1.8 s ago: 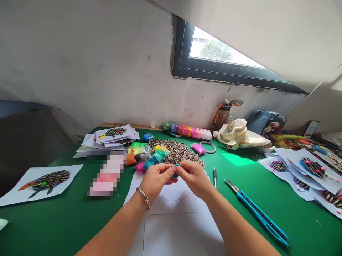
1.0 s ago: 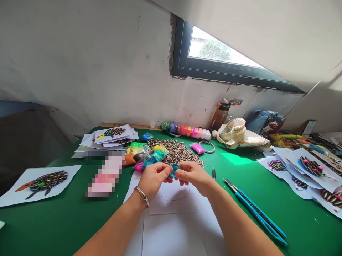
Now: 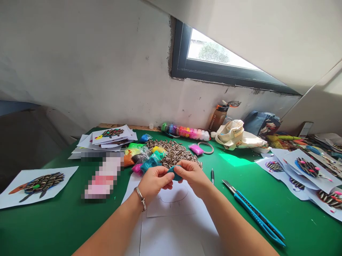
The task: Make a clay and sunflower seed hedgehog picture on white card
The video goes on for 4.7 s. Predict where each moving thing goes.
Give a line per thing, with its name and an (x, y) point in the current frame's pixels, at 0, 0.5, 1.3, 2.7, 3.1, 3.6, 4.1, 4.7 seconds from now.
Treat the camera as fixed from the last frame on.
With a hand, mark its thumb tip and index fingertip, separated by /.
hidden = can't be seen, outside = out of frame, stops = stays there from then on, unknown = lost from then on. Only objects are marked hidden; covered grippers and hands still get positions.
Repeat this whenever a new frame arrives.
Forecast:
left hand: (178, 174)/(173, 180) (173, 165)/(171, 174) (171, 164)/(173, 174) (173, 170)/(172, 174) (166, 162)/(168, 171) (156, 160)/(151, 150) (177, 169)/(176, 166) (171, 172)/(167, 172)
right hand: (174, 168)/(176, 174) (173, 169)/(174, 176) (175, 167)/(174, 175) (169, 179)/(170, 181) (171, 175)/(173, 179) (173, 170)/(173, 173) (171, 171)/(170, 174) (170, 176)/(169, 178)

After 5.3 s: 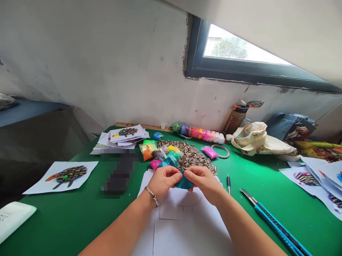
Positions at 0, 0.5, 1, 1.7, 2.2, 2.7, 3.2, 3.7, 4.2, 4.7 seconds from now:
teal clay piece: (184, 181) (184, 179) (184, 178) (189, 189) (187, 189) (191, 193) (192, 193) (187, 184) stops
left hand: (186, 173)/(182, 177) (158, 163)/(162, 158) (132, 167)/(137, 161) (190, 180)/(186, 184) (189, 178)/(187, 184) (195, 192)/(188, 182) (197, 193)/(191, 193) (189, 181)/(185, 183) (193, 187)/(190, 183) (193, 189)/(190, 186)
right hand: (185, 173)/(186, 181) (185, 172)/(186, 181) (186, 171)/(187, 182) (191, 177)/(191, 191) (188, 185)/(187, 187) (189, 185)/(189, 187) (191, 184)/(191, 186) (191, 188)/(186, 192) (193, 189)/(189, 193) (194, 188)/(190, 189)

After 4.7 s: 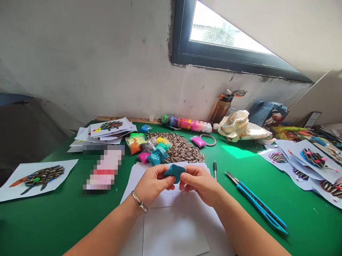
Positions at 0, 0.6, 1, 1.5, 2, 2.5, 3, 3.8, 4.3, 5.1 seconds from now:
teal clay piece: (174, 173) (178, 173) (177, 177) (178, 178) (179, 177) (179, 179) (179, 177) (170, 185) (172, 183) (169, 184)
left hand: (180, 177)/(178, 174) (180, 178)/(180, 180) (182, 179)/(177, 184) (181, 175)/(177, 186) (180, 173)/(175, 187) (179, 173)/(179, 177) (178, 173)/(174, 183) (160, 168)/(161, 174) (164, 180)/(167, 175) (161, 172)/(165, 175)
right hand: (181, 176)/(177, 178) (183, 171)/(184, 178) (182, 177)/(179, 179) (178, 182)/(174, 184) (180, 183)/(177, 183) (181, 184)/(177, 183) (181, 176)/(180, 177) (172, 179)/(175, 186) (177, 178)/(180, 184) (173, 179)/(173, 185)

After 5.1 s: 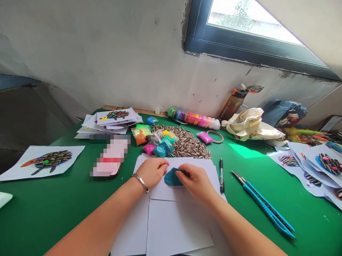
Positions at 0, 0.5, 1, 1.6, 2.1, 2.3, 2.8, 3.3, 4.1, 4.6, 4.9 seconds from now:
left hand: (166, 165)/(170, 168) (167, 166)/(170, 170) (168, 173)/(170, 172) (168, 175)/(169, 175) stops
right hand: (178, 173)/(178, 178) (178, 172)/(176, 176) (178, 173)/(179, 180) (192, 167)/(189, 167) (190, 181)/(181, 180) (191, 183)/(180, 185) (195, 181)/(183, 182) (200, 179)/(188, 180) (199, 181)/(183, 177) (200, 178)/(185, 173) (198, 179)/(186, 179)

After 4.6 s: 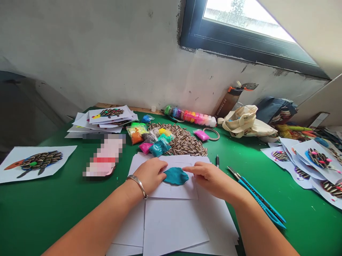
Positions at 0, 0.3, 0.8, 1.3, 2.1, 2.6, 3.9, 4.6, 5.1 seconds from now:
right hand: (197, 175)/(182, 171) (194, 176)/(183, 177) (196, 174)/(182, 172) (195, 174)/(187, 180) (198, 174)/(185, 173) (194, 177)/(184, 180) (198, 178)/(187, 182) (200, 179)/(188, 183) (199, 181)/(186, 184)

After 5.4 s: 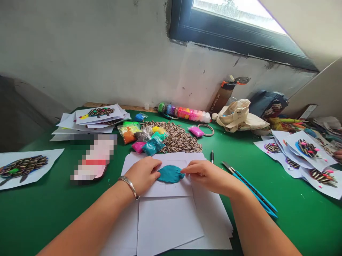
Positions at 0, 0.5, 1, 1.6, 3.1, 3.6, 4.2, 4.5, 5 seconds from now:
left hand: (159, 172)/(162, 170) (159, 172)/(162, 170) (158, 172)/(161, 170) (158, 172)/(161, 171) (159, 172)/(161, 171) (159, 172)/(161, 172) (159, 172)/(160, 173) (158, 173)/(156, 176) (158, 169)/(162, 170)
right hand: (193, 175)/(180, 177) (192, 179)/(179, 174) (194, 179)/(182, 176) (186, 185)/(176, 184) (177, 195)/(170, 184) (173, 195)/(166, 183) (170, 197)/(164, 182) (166, 196)/(160, 180) (168, 202)/(160, 183)

